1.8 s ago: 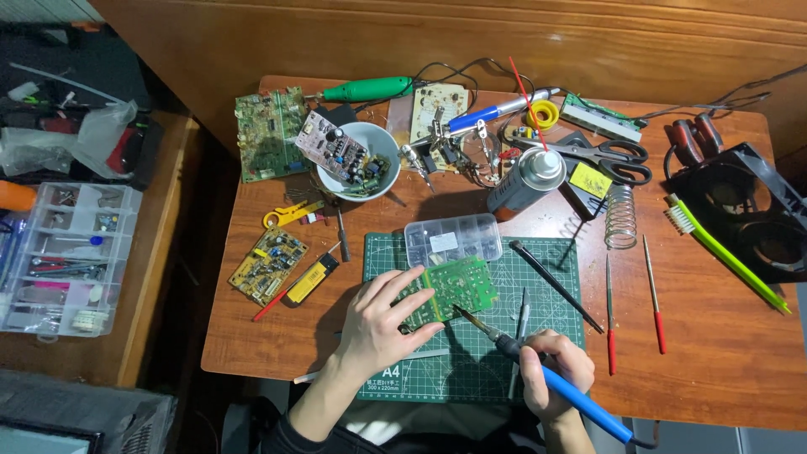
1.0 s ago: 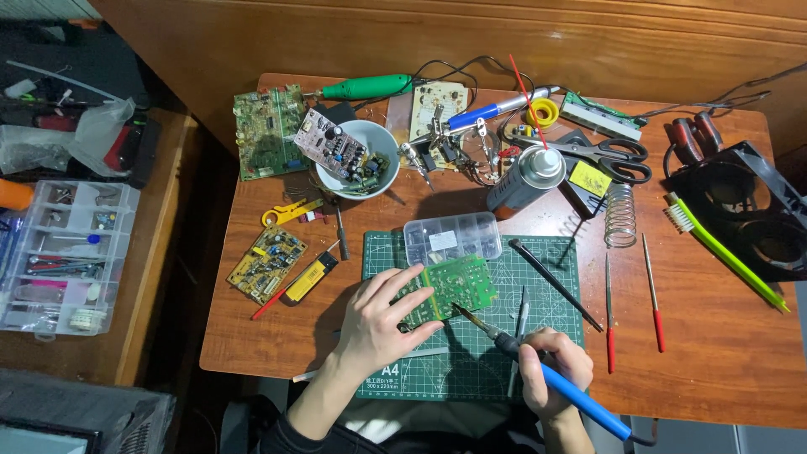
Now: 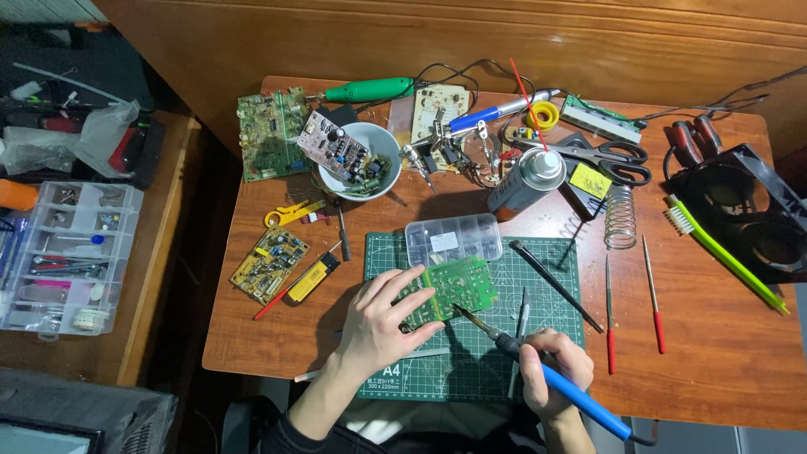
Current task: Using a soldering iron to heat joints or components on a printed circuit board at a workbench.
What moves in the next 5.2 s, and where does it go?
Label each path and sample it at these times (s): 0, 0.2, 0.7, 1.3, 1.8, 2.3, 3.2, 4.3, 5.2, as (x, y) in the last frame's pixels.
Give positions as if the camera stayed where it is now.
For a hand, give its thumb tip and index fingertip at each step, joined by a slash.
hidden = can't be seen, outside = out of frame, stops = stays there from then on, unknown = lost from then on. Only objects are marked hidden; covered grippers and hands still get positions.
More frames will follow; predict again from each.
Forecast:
right hand: (525, 346)/(527, 353) (525, 346)/(528, 353) (533, 347)/(532, 356) (544, 350)/(540, 361) (543, 349)/(539, 359) (543, 349)/(538, 359) (538, 348)/(537, 359) stops

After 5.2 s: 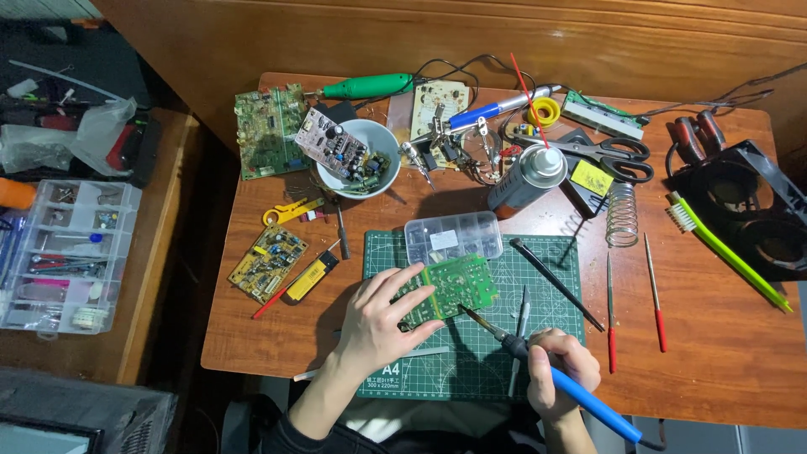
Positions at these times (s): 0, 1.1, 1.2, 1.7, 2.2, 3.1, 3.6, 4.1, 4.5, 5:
right hand: (536, 347)/(535, 354) (537, 346)/(533, 351) (537, 345)/(533, 349) (538, 346)/(530, 347) (540, 348)/(530, 346) (542, 349)/(531, 347) (541, 350)/(530, 348) (552, 355)/(539, 354) (541, 352)/(532, 357) (536, 354)/(529, 359)

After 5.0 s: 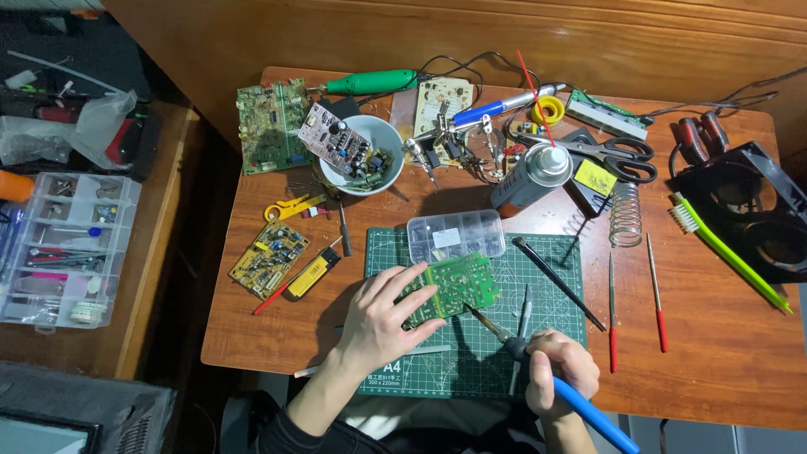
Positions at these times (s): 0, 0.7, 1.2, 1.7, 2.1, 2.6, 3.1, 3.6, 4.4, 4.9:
blue-handled soldering iron: (552, 380) (549, 381) (549, 381) (550, 381) (554, 383) (556, 384) (552, 391) (545, 377) (533, 383) (532, 382)
right hand: (539, 352)/(531, 358) (537, 353)/(530, 358) (537, 358)/(526, 354) (538, 356)/(528, 355) (542, 356)/(533, 357) (547, 358)/(538, 357) (539, 365)/(534, 367) (528, 347)/(524, 356) (509, 353)/(509, 363) (512, 352)/(510, 361)

